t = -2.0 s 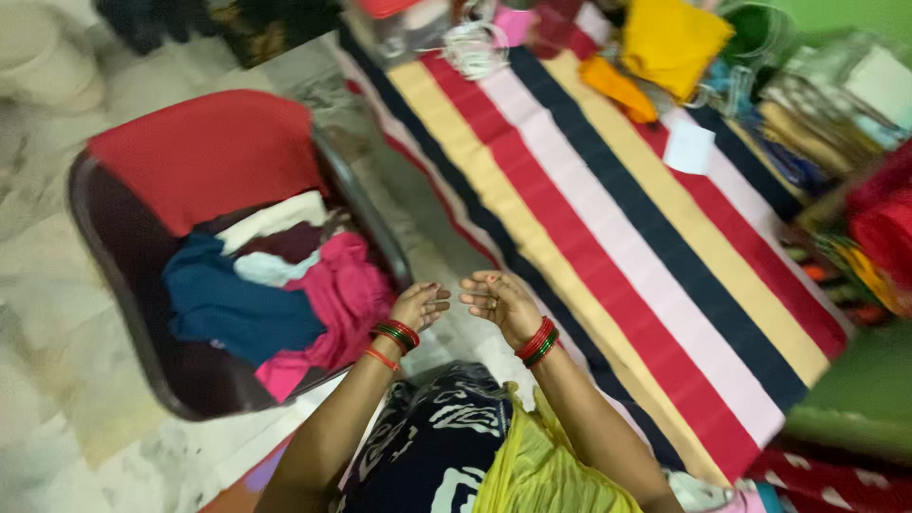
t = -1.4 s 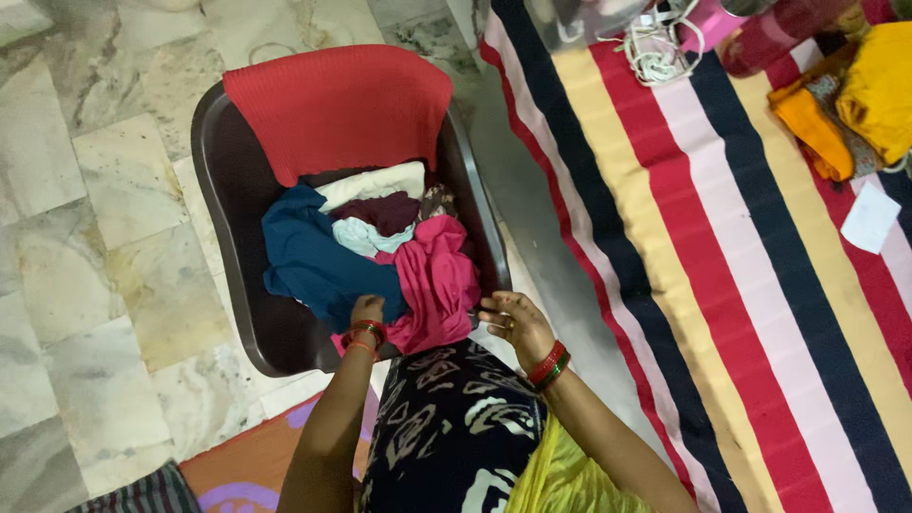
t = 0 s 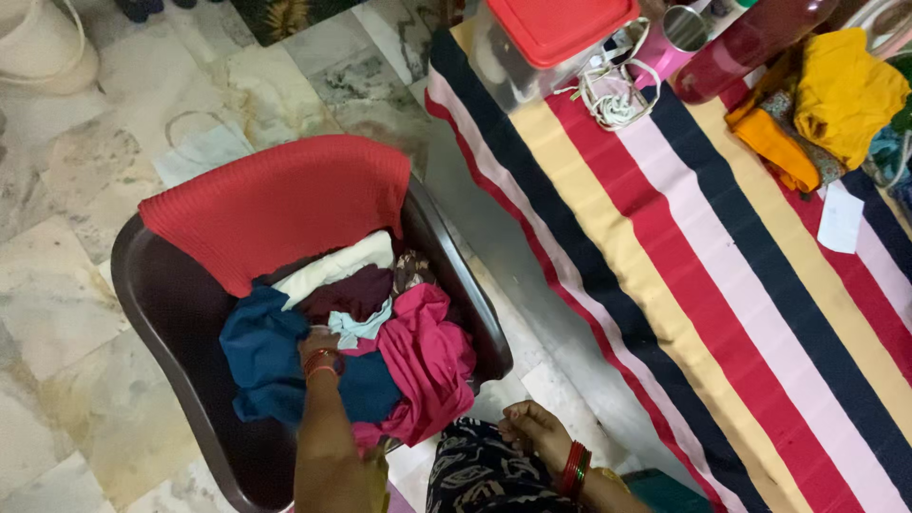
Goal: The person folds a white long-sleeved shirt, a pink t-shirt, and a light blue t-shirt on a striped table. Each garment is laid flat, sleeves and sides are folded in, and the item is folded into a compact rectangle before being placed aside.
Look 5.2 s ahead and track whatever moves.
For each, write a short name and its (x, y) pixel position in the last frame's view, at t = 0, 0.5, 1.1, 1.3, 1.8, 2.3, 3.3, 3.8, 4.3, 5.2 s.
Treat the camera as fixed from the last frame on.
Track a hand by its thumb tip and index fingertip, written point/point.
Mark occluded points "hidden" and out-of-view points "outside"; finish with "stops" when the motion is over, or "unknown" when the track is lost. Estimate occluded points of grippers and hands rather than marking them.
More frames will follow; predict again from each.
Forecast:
light blue t-shirt: (359, 325) (355, 329) (350, 327) (415, 378) (680, 386) (841, 365) (901, 385) outside outside outside
left hand: (343, 328)/(323, 320) (324, 321)/(326, 317) (311, 270)/(307, 254) (362, 281)/(368, 260) (861, 370)/(902, 374) (802, 194)/(807, 175) outside (885, 379)/(871, 353) outside (858, 182)/outside
right hand: (516, 412)/(508, 418) (507, 411)/(498, 416) (509, 391)/(497, 389) (507, 423)/(528, 379) (703, 357)/(724, 343) outside (906, 306)/(877, 296) outside outside outside

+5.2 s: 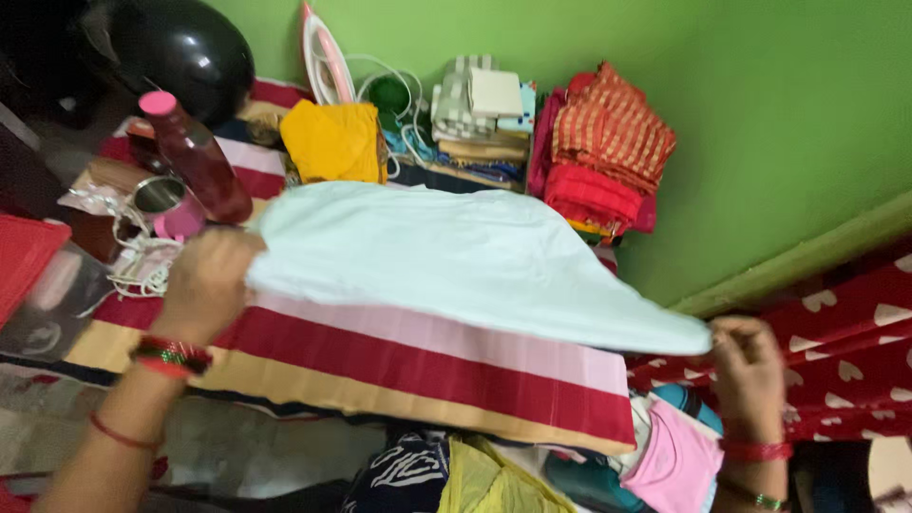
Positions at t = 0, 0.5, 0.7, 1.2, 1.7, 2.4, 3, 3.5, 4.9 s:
light blue t-shirt: (449, 261) (437, 327) (433, 320) (433, 320) (433, 321) (440, 321) (425, 324) stops
left hand: (245, 272)/(260, 248) (360, 390)/(350, 362) (439, 362)/(438, 331) (344, 304)/(312, 278) (324, 244)/(310, 233) (324, 231)/(318, 226) (441, 283)/(442, 266) (449, 284)/(450, 255) (344, 260)/(310, 236)
right hand: (716, 336)/(718, 335) (573, 415)/(570, 401) (447, 367)/(445, 341) (534, 319)/(562, 296) (534, 309)/(561, 289) (568, 264)/(574, 252) (477, 282)/(472, 268) (455, 276)/(461, 250) (538, 275)/(569, 257)

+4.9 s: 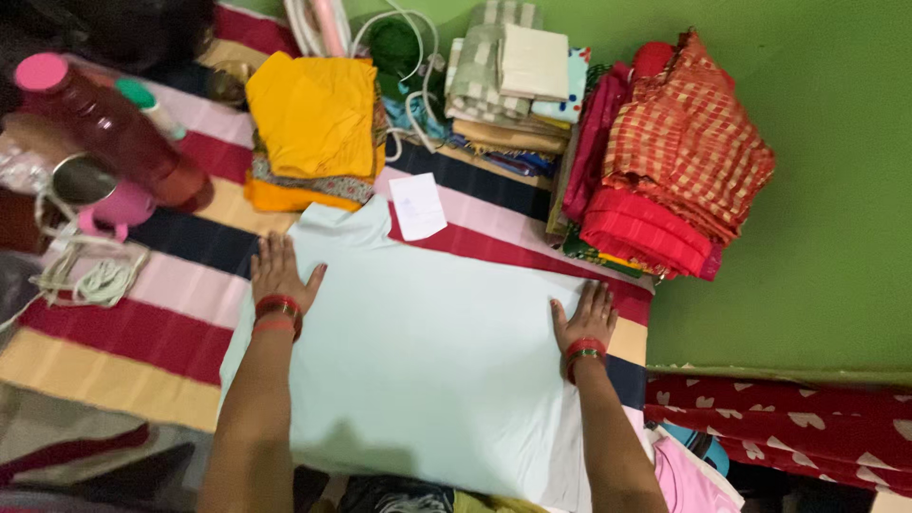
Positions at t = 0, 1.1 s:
left hand: (324, 263)/(283, 230) (232, 380)/(201, 366)
right hand: (555, 299)/(596, 278) (543, 428)/(578, 404)

